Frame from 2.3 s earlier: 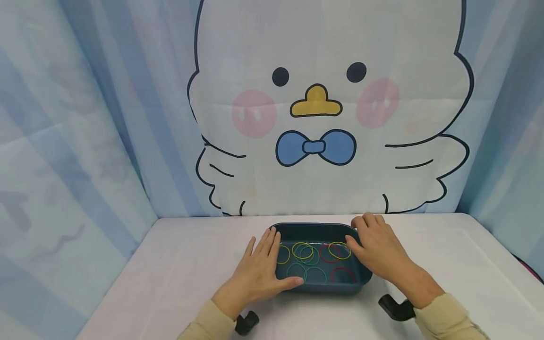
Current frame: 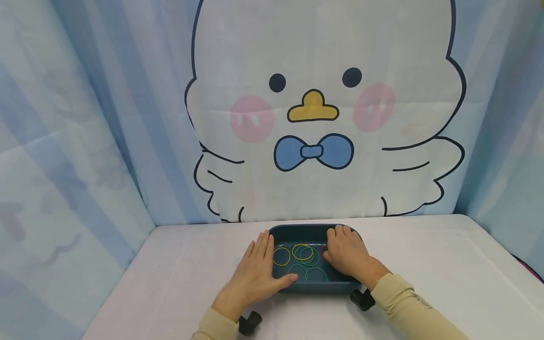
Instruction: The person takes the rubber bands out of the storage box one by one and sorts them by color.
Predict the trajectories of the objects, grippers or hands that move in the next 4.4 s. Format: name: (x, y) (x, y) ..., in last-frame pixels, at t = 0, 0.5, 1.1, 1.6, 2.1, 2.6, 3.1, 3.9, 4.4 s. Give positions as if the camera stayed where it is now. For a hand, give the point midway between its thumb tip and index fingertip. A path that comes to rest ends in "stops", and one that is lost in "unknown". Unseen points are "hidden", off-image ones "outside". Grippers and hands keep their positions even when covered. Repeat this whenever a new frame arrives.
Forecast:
right hand: (331, 245) (330, 251) (332, 250) (331, 242) (336, 236) (344, 231) (363, 226) (381, 236) (373, 245)

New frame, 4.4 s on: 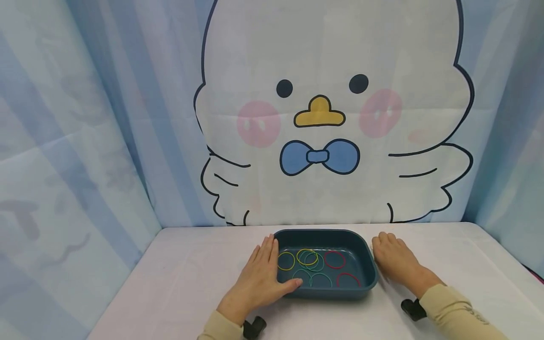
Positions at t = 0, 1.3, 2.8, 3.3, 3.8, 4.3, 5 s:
right hand: (379, 251) (378, 240) (344, 242) (339, 247) (334, 256) (334, 259) (332, 262)

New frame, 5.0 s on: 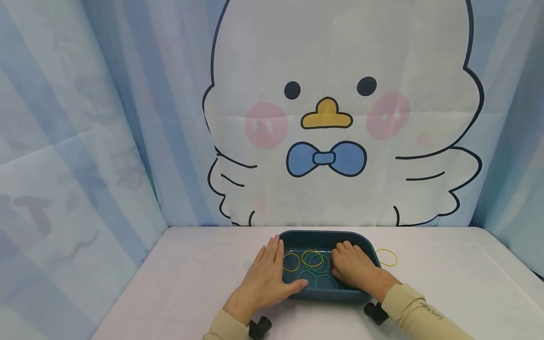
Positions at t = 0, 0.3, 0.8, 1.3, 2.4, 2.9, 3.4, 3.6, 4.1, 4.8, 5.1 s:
red rubber band: hidden hidden hidden hidden (353, 245) (372, 234) (396, 238) (401, 243) (413, 254) (417, 262) (416, 269)
right hand: (337, 264) (337, 263) (337, 259) (341, 247) (361, 237) (381, 229) (404, 233) (411, 239) (422, 251) (425, 263) (424, 267)

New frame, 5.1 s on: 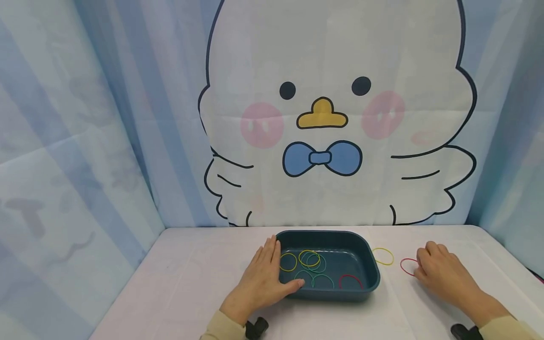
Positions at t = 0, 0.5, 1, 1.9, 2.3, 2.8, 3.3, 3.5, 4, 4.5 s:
right hand: (420, 265) (412, 259) (405, 252) (378, 245) (363, 247) (354, 250) (348, 254) (346, 258) (344, 264) (344, 270)

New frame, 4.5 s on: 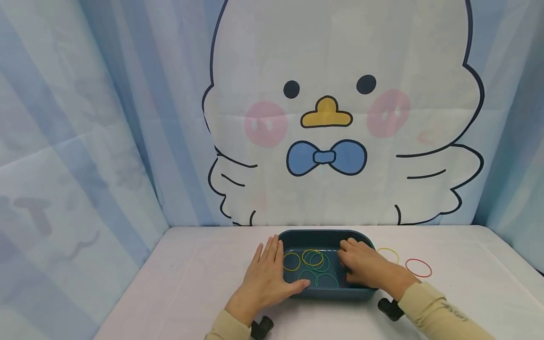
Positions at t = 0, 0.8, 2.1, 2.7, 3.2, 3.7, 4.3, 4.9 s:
red rubber band: hidden hidden (344, 264) (352, 258) (362, 250) (380, 249) (405, 259) (417, 269)
right hand: (348, 270) (343, 267) (347, 246) (354, 242) (364, 238) (381, 238) (407, 248) (421, 258)

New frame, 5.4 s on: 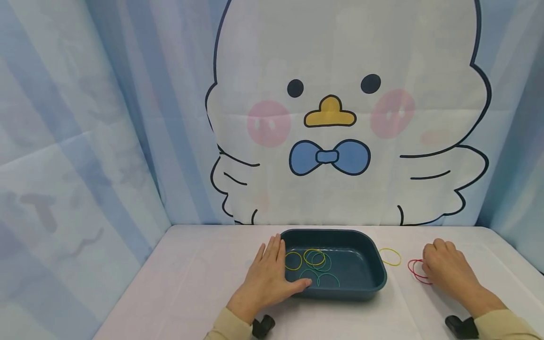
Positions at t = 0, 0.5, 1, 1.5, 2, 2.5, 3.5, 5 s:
right hand: (427, 262) (424, 260) (421, 256) (402, 244) (379, 240) (357, 241) (331, 255) (321, 262)

